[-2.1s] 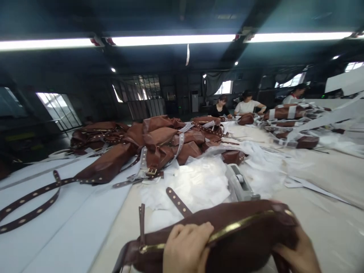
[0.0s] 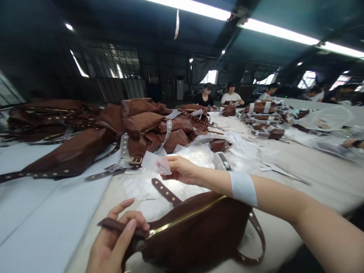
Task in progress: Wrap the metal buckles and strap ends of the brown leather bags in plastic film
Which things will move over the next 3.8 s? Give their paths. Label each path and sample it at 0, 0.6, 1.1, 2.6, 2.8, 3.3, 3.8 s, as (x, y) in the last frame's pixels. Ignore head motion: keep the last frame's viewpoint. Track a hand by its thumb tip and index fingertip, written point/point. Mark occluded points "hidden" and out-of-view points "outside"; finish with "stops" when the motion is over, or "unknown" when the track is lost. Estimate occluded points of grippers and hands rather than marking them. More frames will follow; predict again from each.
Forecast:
brown leather bag with gold zipper: (193, 231) (197, 244) (197, 244) (200, 238) (202, 236) (206, 236) (208, 232)
small piece of clear plastic film: (155, 163) (93, 198) (89, 218) (136, 214) (138, 217) (138, 228) (137, 226)
left hand: (134, 219)/(135, 213) (107, 197)/(104, 202) (98, 215)/(94, 220) (144, 222)/(141, 215) (143, 224)/(137, 214) (140, 225)/(133, 215) (143, 222)/(130, 201)
right hand: (159, 166)/(157, 165) (121, 198)/(114, 201) (123, 240)/(110, 229) (138, 217)/(142, 211) (148, 218)/(150, 209) (152, 235)/(146, 225) (145, 244)/(142, 231)

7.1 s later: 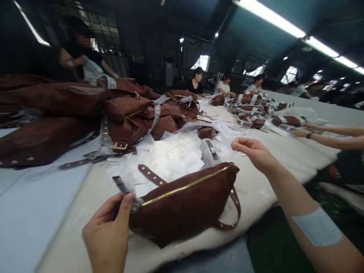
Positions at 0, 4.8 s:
brown leather bag with gold zipper: (183, 206) (147, 235)
small piece of clear plastic film: (126, 190) outside
left hand: (129, 195)/(119, 194) outside
right hand: (226, 147)/(229, 154) (194, 208)/(189, 205)

